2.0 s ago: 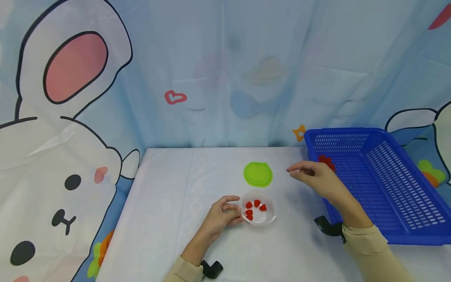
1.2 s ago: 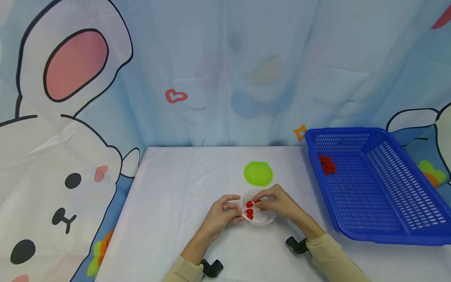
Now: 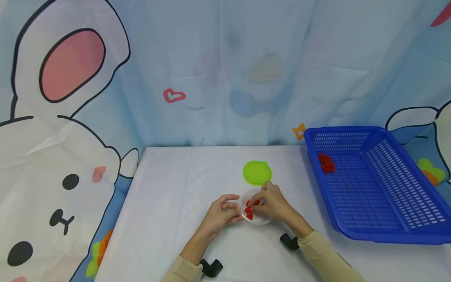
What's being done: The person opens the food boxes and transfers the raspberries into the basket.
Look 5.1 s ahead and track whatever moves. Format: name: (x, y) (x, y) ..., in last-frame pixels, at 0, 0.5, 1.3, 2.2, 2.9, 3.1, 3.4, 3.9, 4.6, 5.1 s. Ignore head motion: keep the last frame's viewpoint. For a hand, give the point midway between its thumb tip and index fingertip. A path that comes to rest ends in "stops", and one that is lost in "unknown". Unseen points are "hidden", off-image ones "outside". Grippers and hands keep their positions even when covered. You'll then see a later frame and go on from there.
red raspberry: (247, 210) (251, 205) (270, 189) (339, 152) (335, 160) stops
right hand: (261, 206) (265, 202) (284, 186) (351, 150) (348, 161) (348, 157) (341, 148) (316, 160) (283, 182) (268, 200)

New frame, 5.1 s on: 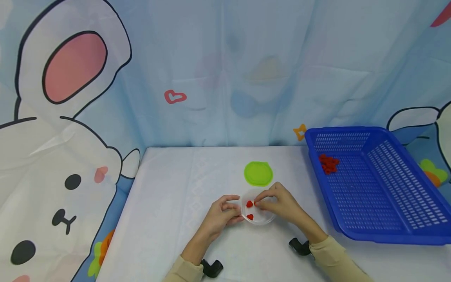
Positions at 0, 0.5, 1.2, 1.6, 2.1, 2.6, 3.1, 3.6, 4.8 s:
red raspberry: (250, 217) (250, 217) (250, 216) (249, 214) (254, 207) (277, 189) (332, 155) (345, 162) hidden
right hand: (268, 201) (264, 210) (265, 210) (262, 210) (268, 204) (291, 187) (345, 154) (357, 163) (319, 160)

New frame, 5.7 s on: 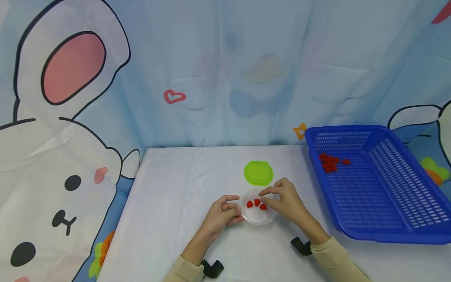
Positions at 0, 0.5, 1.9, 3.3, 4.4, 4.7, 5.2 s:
red raspberry: (257, 202) (257, 204) (261, 199) (342, 159) (341, 169) stops
right hand: (272, 196) (269, 203) (274, 199) (355, 157) (350, 159) (338, 153) (311, 159)

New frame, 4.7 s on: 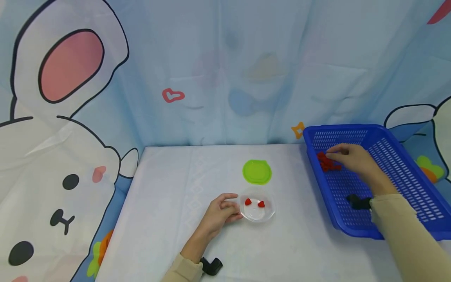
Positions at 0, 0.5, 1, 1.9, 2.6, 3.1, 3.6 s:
red raspberry: (261, 204) (261, 204) (261, 204) (261, 204) (258, 204) (256, 203) (262, 194)
right hand: (335, 152) (309, 157) (283, 177) (272, 202) (270, 203) (268, 202) (274, 194)

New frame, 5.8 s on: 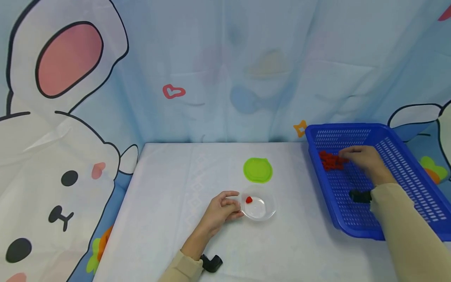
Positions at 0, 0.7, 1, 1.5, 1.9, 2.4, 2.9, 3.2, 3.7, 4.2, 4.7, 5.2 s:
red raspberry: (249, 200) (249, 200) (249, 200) (249, 200) (249, 200) (249, 200) (249, 200) (249, 200) (249, 200) (258, 195) (283, 180) (336, 146)

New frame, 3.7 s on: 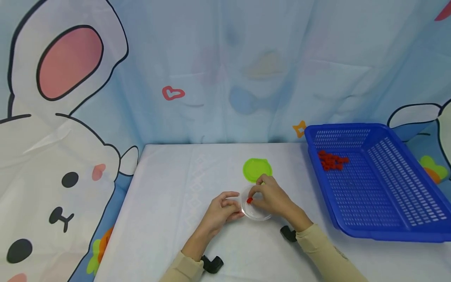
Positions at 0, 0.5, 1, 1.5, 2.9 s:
red raspberry: (249, 201) (258, 196) (282, 180) (335, 146) hidden
right hand: (263, 198) (271, 195) (296, 179) (346, 147) (345, 153)

